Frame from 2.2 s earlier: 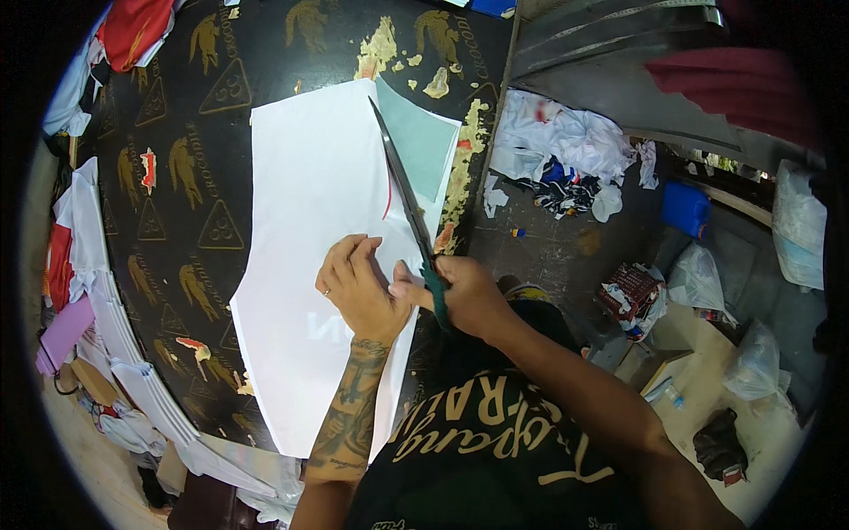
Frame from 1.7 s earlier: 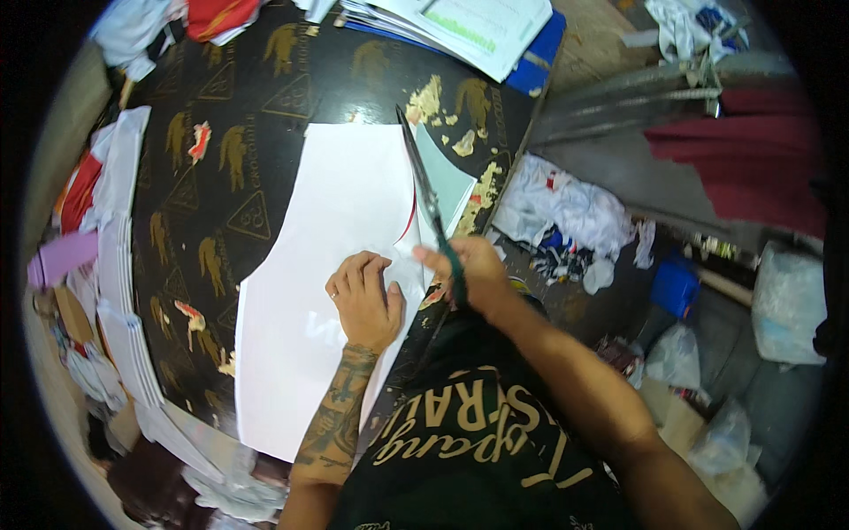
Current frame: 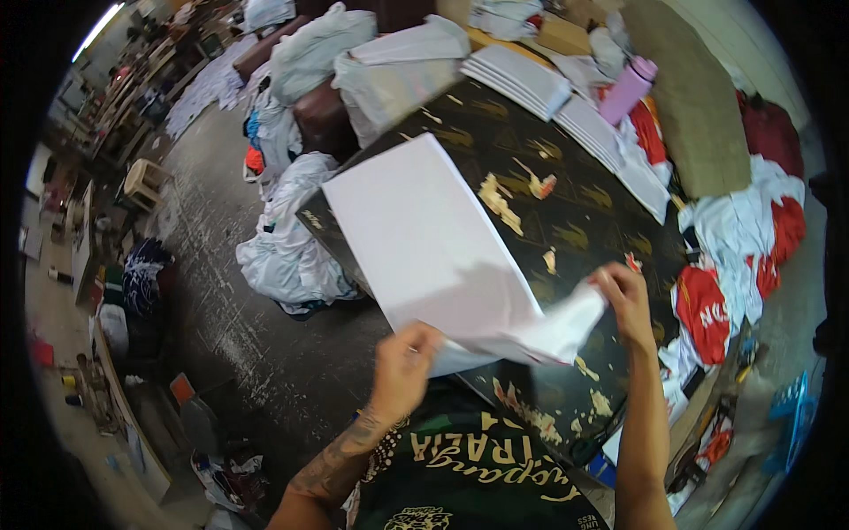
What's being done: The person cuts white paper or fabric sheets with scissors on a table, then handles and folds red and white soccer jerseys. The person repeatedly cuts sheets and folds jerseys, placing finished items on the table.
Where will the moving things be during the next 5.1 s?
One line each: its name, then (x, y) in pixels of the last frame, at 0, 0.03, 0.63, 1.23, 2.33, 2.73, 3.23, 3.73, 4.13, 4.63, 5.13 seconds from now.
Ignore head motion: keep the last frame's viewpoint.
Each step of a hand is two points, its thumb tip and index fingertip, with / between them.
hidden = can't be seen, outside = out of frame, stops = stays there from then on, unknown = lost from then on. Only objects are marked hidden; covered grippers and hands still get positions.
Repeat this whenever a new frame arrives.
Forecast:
white cut jersey body panels: (444, 265) (437, 251) (421, 239) (442, 224) (440, 228) (440, 228) (440, 228) (438, 237) (430, 216) (436, 215) (518, 79)
small white fabric pieces: hidden hidden hidden hidden (548, 326) (545, 360) (486, 233) (436, 221) hidden hidden hidden
left hand: (442, 343)/(443, 347) (401, 310)/(406, 319) (435, 248)/(429, 215) (430, 172)/(424, 146) (535, 362)/(541, 353) (520, 354)/(533, 350) (425, 184)/(417, 169) (384, 309)/(385, 290) (360, 239)/(361, 236) (395, 207)/(383, 198) (480, 48)/(473, 40)
right hand: (594, 283)/(593, 292) (581, 249)/(578, 270) (529, 279)/(537, 276) (560, 292)/(577, 287) (587, 314)/(598, 300) (574, 400)/(580, 390) (597, 221)/(595, 210) (468, 317)/(468, 293) (481, 243)/(488, 248) (492, 212)/(502, 212) (580, 92)/(595, 99)

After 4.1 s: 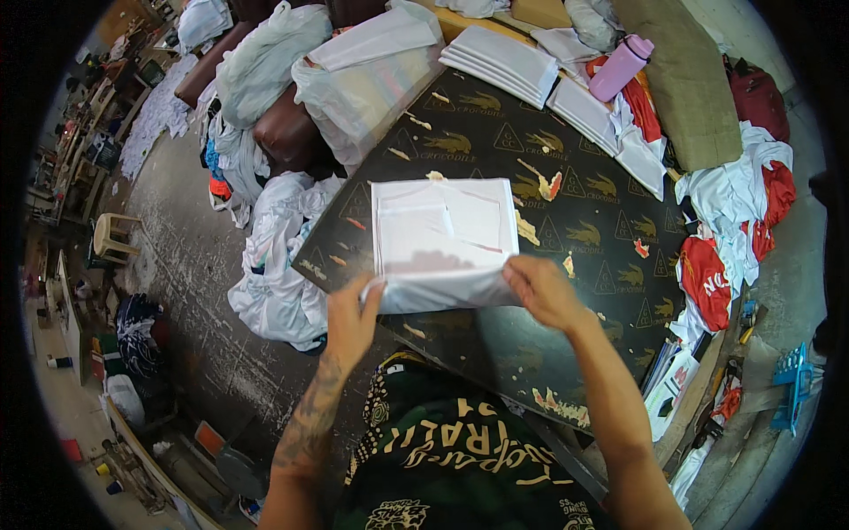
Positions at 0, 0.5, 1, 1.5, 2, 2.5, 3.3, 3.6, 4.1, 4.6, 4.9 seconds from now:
white cut jersey body panels: (444, 249) (443, 238) (511, 73) (464, 193) (523, 41) (502, 57) stops
red and white LAVAPIEZ 77 jersey panel: hidden hidden hidden hidden hidden hidden hidden hidden (674, 245) (520, 310) (346, 288)
red and white TRESTON jersey panel: hidden hidden hidden hidden hidden hidden hidden hidden (723, 206) (560, 292) (603, 245)
left hand: (377, 293)/(375, 286) (400, 240)/(382, 229) (466, 42)/(456, 32) (412, 183)/(396, 176) (472, 17)/(465, 6) (492, 148)/(487, 131) (576, 258)/(581, 221) (573, 259)/(573, 222) (605, 260)/(608, 223) (304, 104)/(316, 84) (157, 221)/(141, 198)
right hand: (508, 277)/(515, 279) (502, 224)/(512, 223) (582, 85)/(597, 91) (519, 210)/(536, 212) (577, 56)/(590, 53) (556, 158)/(563, 155) (742, 234)/(748, 243) (752, 191)/(759, 200) (616, 324)/(606, 335) (710, 311)/(712, 283) (742, 319)/(763, 295)

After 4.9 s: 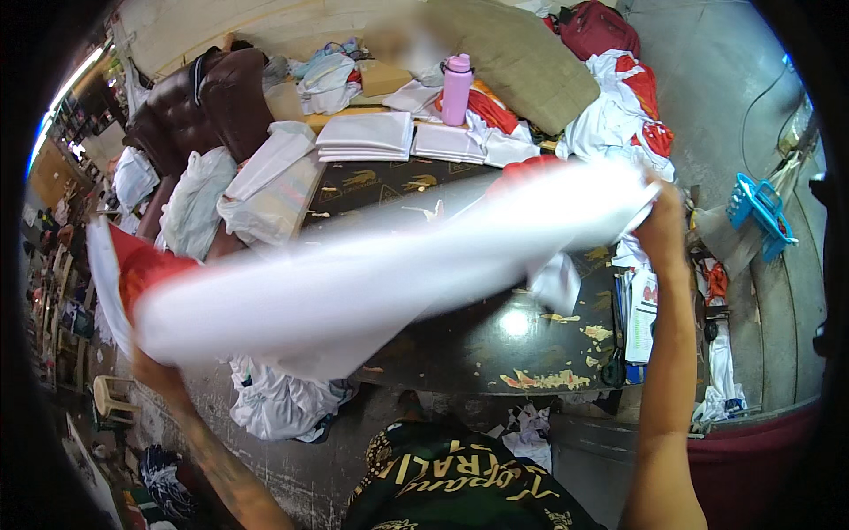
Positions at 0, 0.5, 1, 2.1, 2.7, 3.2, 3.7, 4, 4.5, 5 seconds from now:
large green-handled scissors: (616, 355) (616, 355) (616, 355) (623, 401) (566, 402) (541, 380) (494, 340) (462, 313) (424, 275) (378, 231)
red and white LAVAPIEZ 77 jersey panel: (265, 305) (313, 398) (311, 346) (360, 328) (376, 328) (367, 328) (353, 341) (354, 349) (362, 366) (357, 345)
red and white TRESTON jersey panel: (491, 232) (441, 301) (448, 322) (483, 238) (487, 260) stops
left hand: (153, 335)/(137, 319) (337, 344)/(314, 318) (331, 240)/(314, 214) (523, 397)/(522, 388) (523, 407)/(524, 403) (523, 411)/(523, 405) (526, 413)/(524, 404) (525, 401)/(525, 396) (530, 394)/(532, 400) (502, 351)/(503, 357)
right hand: (630, 199)/(631, 165) (515, 377)/(531, 343) (497, 338)/(530, 315) (616, 407)/(617, 403) (576, 435)/(575, 425) (551, 415)/(571, 411) (502, 373)/(524, 379) (469, 348)/(498, 351) (426, 304)/(457, 310) (375, 252)/(407, 267)

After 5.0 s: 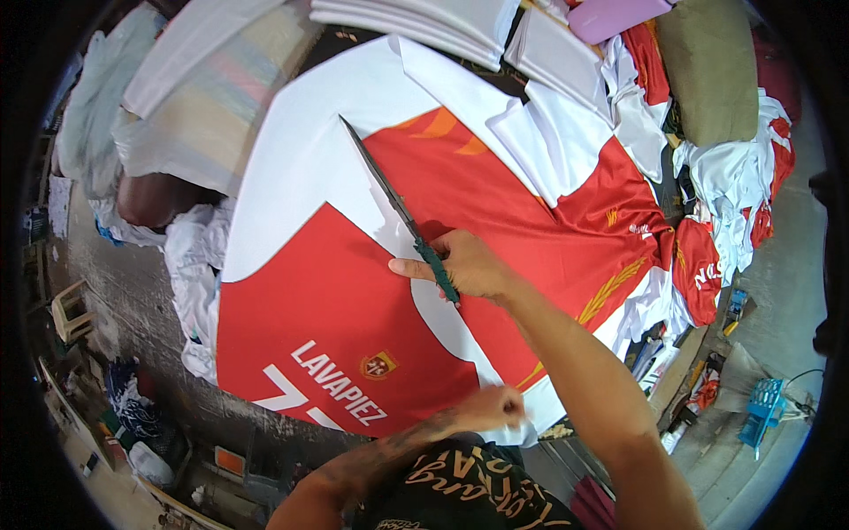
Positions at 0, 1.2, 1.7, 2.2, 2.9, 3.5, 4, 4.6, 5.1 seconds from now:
large green-handled scissors: (410, 227) (602, 406) stops
red and white LAVAPIEZ 77 jersey panel: (338, 344) (311, 382) (462, 420) (396, 469) (474, 313) (463, 344) (500, 304) (471, 260) (507, 434)
red and white TRESTON jersey panel: (544, 232) (521, 283) (678, 197) (729, 212) stops
left hand: (520, 423)/(516, 419) (422, 341)/(402, 317) (486, 446)/(481, 443) outside/(168, 503) (389, 394)/(360, 371) (347, 238)/(317, 193) (397, 72)/(381, 32) (308, 353)/(331, 336) (216, 417)/(201, 374)
right hand: (396, 271)/(441, 289) (559, 405)/(591, 384) (726, 326)/(755, 315) (544, 470)/(537, 460) (597, 386)/(598, 383) (592, 329)/(614, 308) (660, 255)/(684, 236) (525, 400)/(529, 392) (616, 475)/(626, 460)

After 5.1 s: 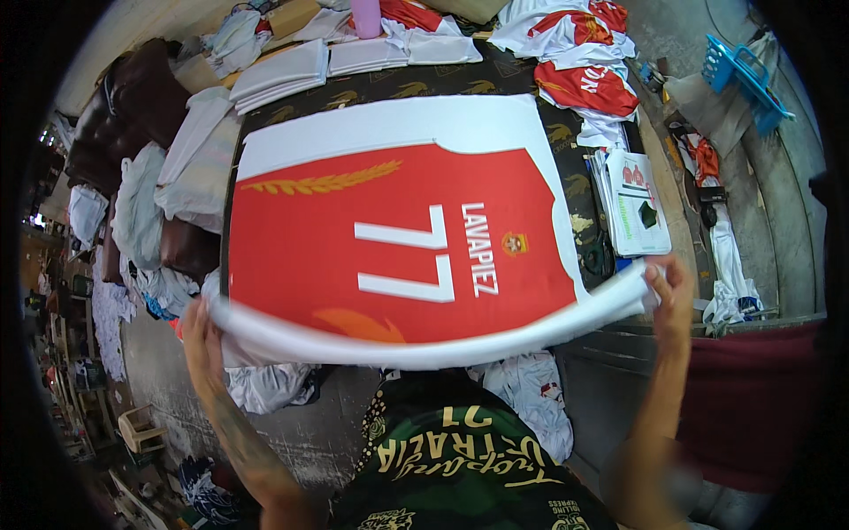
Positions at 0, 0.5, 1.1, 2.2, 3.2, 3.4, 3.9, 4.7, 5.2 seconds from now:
red and white LAVAPIEZ 77 jersey panel: (405, 238) (410, 219) (411, 214) (405, 214) (416, 203) (410, 198) stops
red and white TRESTON jersey panel: (573, 29) (573, 29) (573, 29) (573, 29) (573, 29) (573, 29) (575, 35) (634, 30) (422, 279)
left hand: (202, 305)/(201, 290) (260, 167)/(255, 173) (264, 137)/(252, 142) (288, 279)/(264, 265) (465, 199)/(464, 173) (548, 170)/(550, 149) (697, 99)/(718, 101) (580, 45)/(560, 28) (531, 109)/(523, 100)
right hand: (644, 269)/(648, 253) (562, 122)/(567, 137) (533, 107)/(545, 113) (553, 212)/(549, 195) (570, 265)/(583, 260) (574, 254)/(586, 243) (604, 57)/(608, 62) outside (592, 219)/(591, 81)

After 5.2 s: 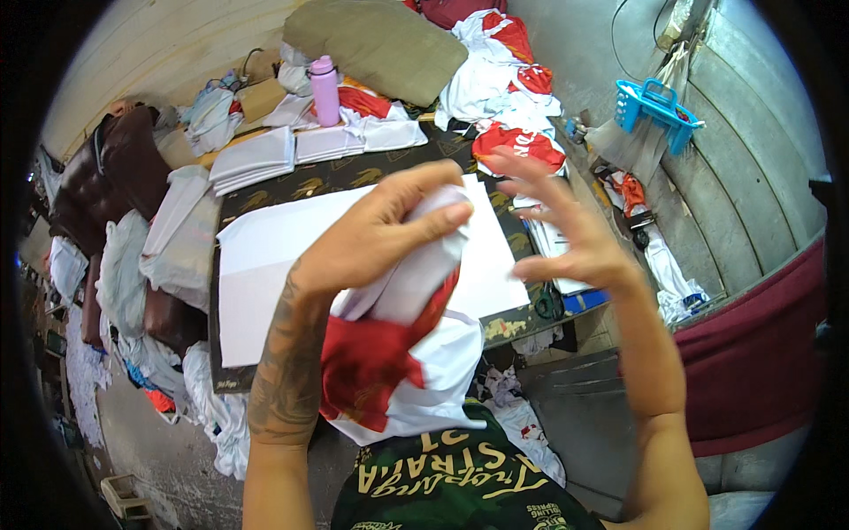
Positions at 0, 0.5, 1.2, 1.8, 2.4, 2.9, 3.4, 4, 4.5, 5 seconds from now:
red and white TRESTON jersey panel: (395, 325) (405, 362) (428, 369) (379, 278) (361, 296) (359, 311) (358, 309) (368, 333) (377, 290) (370, 288)
left hand: (451, 205)/(450, 195) (360, 299)/(371, 279) (260, 402)/(261, 393) (156, 287)/(155, 282) (228, 235)/(225, 226) (216, 413)/(213, 426) (305, 416)/(324, 404) (320, 438)/(325, 427) (192, 290)/(198, 287) (246, 239)/(240, 243)
right hand: (505, 264)/(498, 169) (473, 387)/(468, 356) (578, 316)/(571, 302) (587, 174)/(585, 171) (495, 203)/(500, 194) (538, 339)/(538, 338) (506, 372)/(509, 369) (554, 401)/(560, 378) (547, 240)/(555, 243) (487, 203)/(493, 213)

